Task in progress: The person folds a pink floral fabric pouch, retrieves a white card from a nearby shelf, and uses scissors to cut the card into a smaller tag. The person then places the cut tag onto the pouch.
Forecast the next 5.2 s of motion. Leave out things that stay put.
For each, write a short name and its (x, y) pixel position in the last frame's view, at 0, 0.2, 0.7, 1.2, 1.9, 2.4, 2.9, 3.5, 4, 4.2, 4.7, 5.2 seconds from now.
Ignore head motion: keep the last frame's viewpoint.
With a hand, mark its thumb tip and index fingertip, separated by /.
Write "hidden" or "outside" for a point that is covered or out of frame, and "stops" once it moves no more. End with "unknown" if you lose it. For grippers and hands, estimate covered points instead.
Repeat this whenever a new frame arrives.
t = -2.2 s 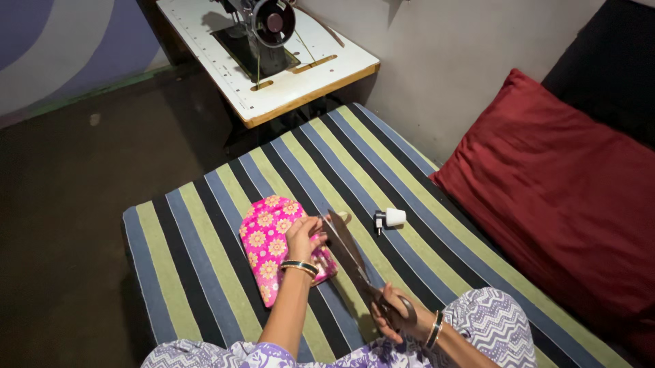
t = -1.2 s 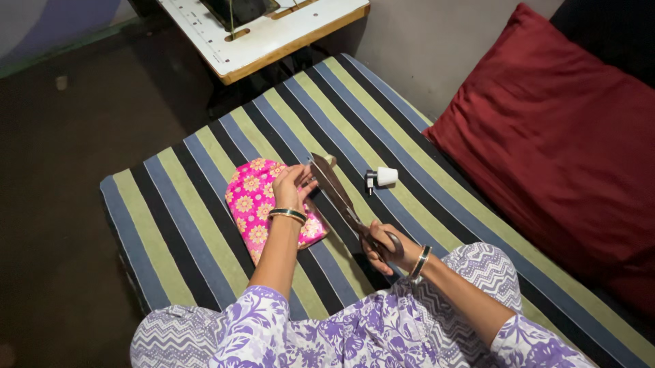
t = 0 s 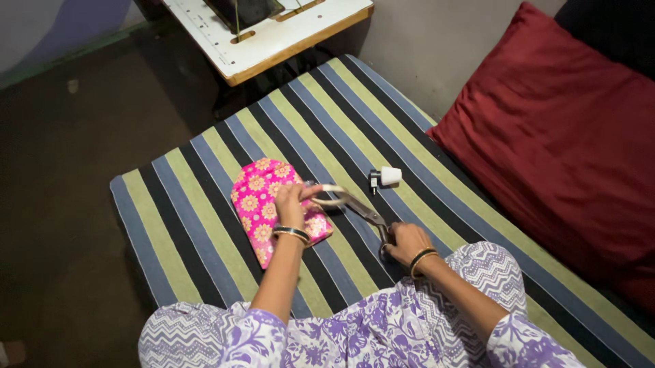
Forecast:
pink floral pouch: (272, 210) (272, 210) (272, 210) (272, 210) (272, 210) (272, 210) (279, 209) (282, 212) (278, 216) (275, 222) (280, 223) (280, 223)
large metal scissors: (374, 218) (364, 230) stops
thin roll of clear tape: (327, 195) (342, 204) (374, 208) (389, 214) (410, 221) stops
left hand: (297, 186)/(300, 187) (322, 193)/(328, 195) (343, 199)/(348, 202) (335, 201)/(337, 204) (307, 194)/(312, 195) (295, 198)/(302, 199) (259, 200)/(246, 203) (255, 212)/(240, 226) (263, 211)/(223, 186) (287, 218)/(277, 187) (293, 211)/(292, 201) (294, 209)/(288, 200)
right hand: (386, 244)/(393, 235) (375, 216)/(379, 193) (379, 217)/(386, 219) (380, 210)/(386, 204) (332, 185)/(326, 189) (314, 196)/(312, 196) (321, 197)/(320, 195) (314, 216)/(337, 185) (313, 208)/(311, 149) (310, 213)/(295, 152) (326, 193)/(340, 150) (327, 190)/(327, 200)

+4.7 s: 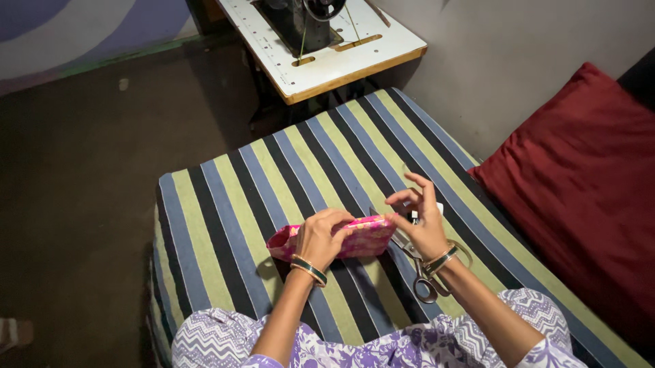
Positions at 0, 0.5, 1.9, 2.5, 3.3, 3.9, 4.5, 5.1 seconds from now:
pink floral pouch: (334, 239) (333, 239) (331, 239) (332, 239) (335, 238) (329, 234) (326, 210) (329, 234)
left hand: (350, 229)/(350, 219) (350, 227)/(346, 218) (353, 220)/(343, 221) (354, 219)/(343, 222) (344, 218)/(343, 213) (263, 252)/(260, 237) (295, 238)/(295, 231) (301, 241)/(295, 237)
right hand: (386, 216)/(406, 176) (385, 213)/(384, 223) (376, 217)/(374, 226) (389, 207)/(405, 188) (376, 218)/(386, 192) (346, 238)/(345, 211) (353, 205)/(353, 199) (360, 224)/(359, 213)

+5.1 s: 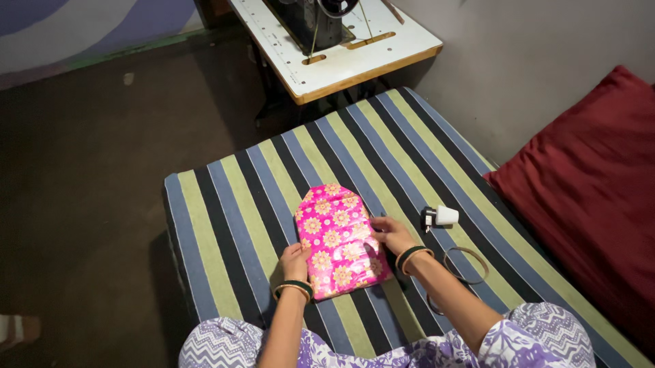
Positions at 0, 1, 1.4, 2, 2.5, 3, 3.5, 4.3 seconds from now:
left hand: (309, 247)/(302, 242) (325, 256)/(304, 254) (324, 257)/(294, 257) (363, 234)/(357, 223) (362, 228)/(360, 219) (361, 229)/(361, 223) (361, 230)/(366, 222) (364, 231)/(369, 225)
right hand: (372, 233)/(370, 220) (383, 257)/(399, 236) (376, 248)/(405, 204) (402, 233)/(389, 184) (401, 219)/(388, 227) (398, 216)/(387, 227) (399, 210)/(392, 225) (392, 211)/(387, 219)

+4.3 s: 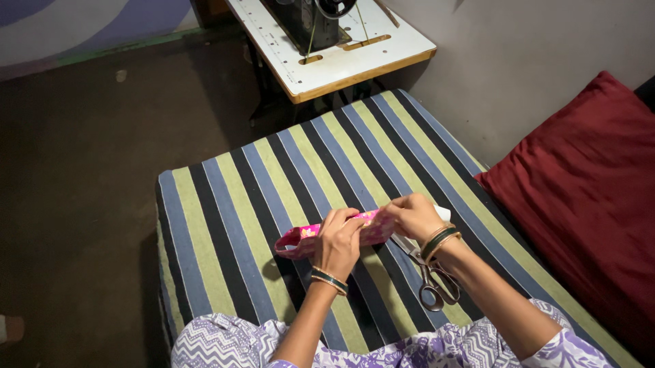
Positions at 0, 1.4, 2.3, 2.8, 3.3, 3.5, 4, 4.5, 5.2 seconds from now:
pink floral pouch: (342, 233) (342, 233) (341, 231) (332, 222) (331, 243) (336, 239) stops
left hand: (358, 226)/(363, 219) (358, 227)/(362, 222) (299, 254)/(285, 235) (305, 249)/(294, 236) (297, 257)/(292, 252) (302, 251)/(297, 244) (317, 247)/(314, 239) (331, 242)/(329, 236) (353, 220)/(353, 215)
right hand: (385, 207)/(380, 215) (389, 212)/(400, 180) (370, 227)/(371, 211) (370, 229)/(368, 223) (375, 243)/(373, 229) (377, 241)/(372, 232) (392, 239)/(386, 232) (412, 233)/(408, 229) (434, 206)/(425, 203)

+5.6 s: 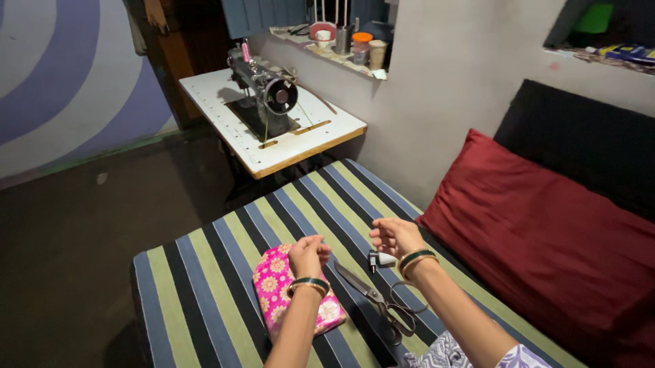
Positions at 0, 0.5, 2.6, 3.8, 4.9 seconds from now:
left hand: (318, 237)/(322, 238) (333, 222)/(339, 224) unknown
right hand: (382, 221)/(378, 225) (406, 198)/(399, 203) (356, 72)/(353, 76) (364, 18)/(363, 20) (379, 13)/(392, 0)

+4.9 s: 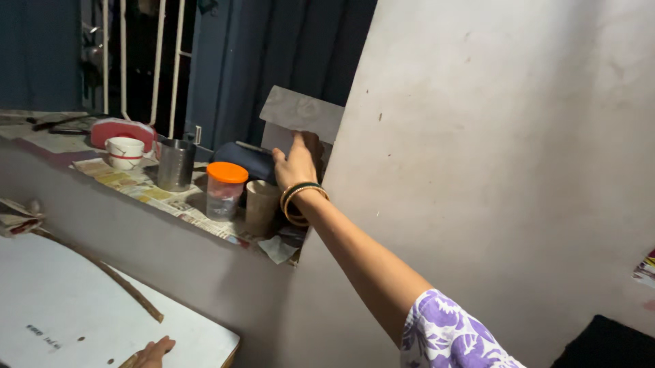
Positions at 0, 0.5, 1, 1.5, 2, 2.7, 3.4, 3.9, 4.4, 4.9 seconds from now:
folded white card: (299, 125) (299, 125) (295, 129) outside (165, 76) outside hidden hidden hidden hidden
left hand: (179, 355)/(176, 327) (200, 346)/(179, 321) (196, 343)/(177, 323) (189, 299)/(169, 291) (135, 182)/(88, 185) (153, 364)/(101, 354) outside unknown
right hand: (275, 148)/(294, 130) (296, 145)/(313, 115) (304, 116)/(319, 106) outside (221, 89)/(241, 66) outside/(255, 317) unknown

